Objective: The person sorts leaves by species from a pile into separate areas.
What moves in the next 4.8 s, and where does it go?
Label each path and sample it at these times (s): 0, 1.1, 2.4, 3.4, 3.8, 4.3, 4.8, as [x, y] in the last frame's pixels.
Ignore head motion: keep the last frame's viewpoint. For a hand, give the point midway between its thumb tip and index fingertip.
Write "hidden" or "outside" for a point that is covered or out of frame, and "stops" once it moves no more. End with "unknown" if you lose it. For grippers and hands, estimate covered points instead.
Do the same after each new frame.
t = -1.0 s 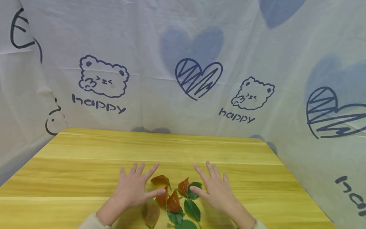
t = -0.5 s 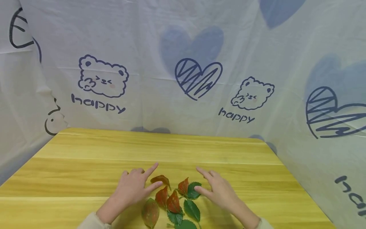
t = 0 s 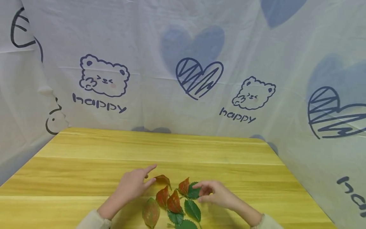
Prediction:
red leaf: [162, 180] [162, 180] [159, 169] [141, 156] [132, 151] [120, 150] [116, 154]
left hand: [157, 170] [158, 170] [156, 163] [140, 152] [131, 148] [120, 146] [115, 150]
right hand: [193, 190] [191, 203] [192, 206] stops

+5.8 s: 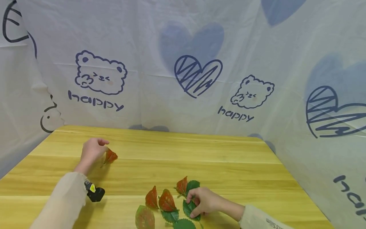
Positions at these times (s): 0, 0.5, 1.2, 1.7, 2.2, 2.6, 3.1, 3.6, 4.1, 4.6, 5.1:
red leaf: [152, 198] [152, 198] [152, 198] [152, 198] [152, 198] [152, 199] [157, 201] stops
green serrated leaf: [190, 209] [190, 209] [190, 209] [190, 209] [190, 209] [190, 209] [190, 209] [190, 210] [192, 208] [196, 190] [202, 169]
left hand: [111, 145] [122, 146] [138, 160] [145, 172] [151, 185] [155, 190] [157, 194] stops
right hand: [188, 205] [188, 205] [188, 205] [188, 205] [188, 205] [187, 205] [187, 205] [189, 206] [191, 201] [195, 185] [201, 167]

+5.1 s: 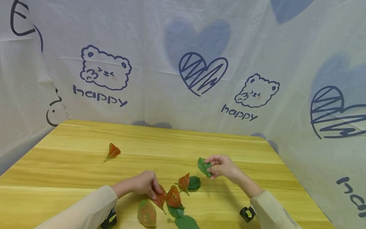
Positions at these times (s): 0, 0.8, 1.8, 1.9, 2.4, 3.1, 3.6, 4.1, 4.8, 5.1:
green serrated leaf: [205, 167] [206, 157] stops
right hand: [204, 165] [205, 154] [203, 155] [203, 155] [204, 157] [204, 160] [200, 169] [195, 177] [194, 181] [193, 182]

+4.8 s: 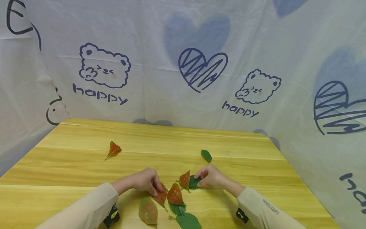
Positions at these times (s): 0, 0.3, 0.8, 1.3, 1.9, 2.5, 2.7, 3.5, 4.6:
speckled red leaf: [175, 195] [175, 195] [175, 195] [175, 195] [174, 195] [178, 191] [179, 183] [178, 172] [155, 154]
left hand: [160, 189] [160, 188] [164, 181] [172, 182] [173, 183] [175, 183] [177, 177] [174, 168] [153, 150]

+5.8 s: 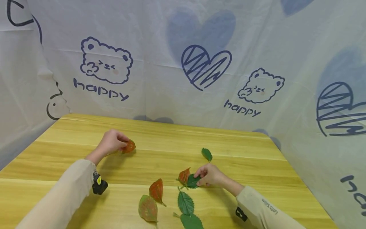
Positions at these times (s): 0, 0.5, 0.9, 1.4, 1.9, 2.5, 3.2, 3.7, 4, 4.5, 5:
left hand: [130, 142] [127, 142] [125, 144] [123, 142] [130, 141] [139, 149] [148, 160] [154, 172] [157, 179] [158, 187] [156, 189]

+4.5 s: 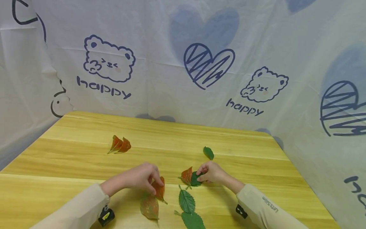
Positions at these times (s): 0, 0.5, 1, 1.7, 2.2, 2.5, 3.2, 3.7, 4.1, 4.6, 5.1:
green serrated leaf: [196, 179] [196, 178] [199, 177] [206, 165] [215, 162] [217, 158] [221, 152] [219, 152] stops
right hand: [196, 175] [194, 175] [196, 174] [205, 162] [213, 158] [217, 154] [220, 150] [218, 151] [218, 152] [218, 151] [213, 155]

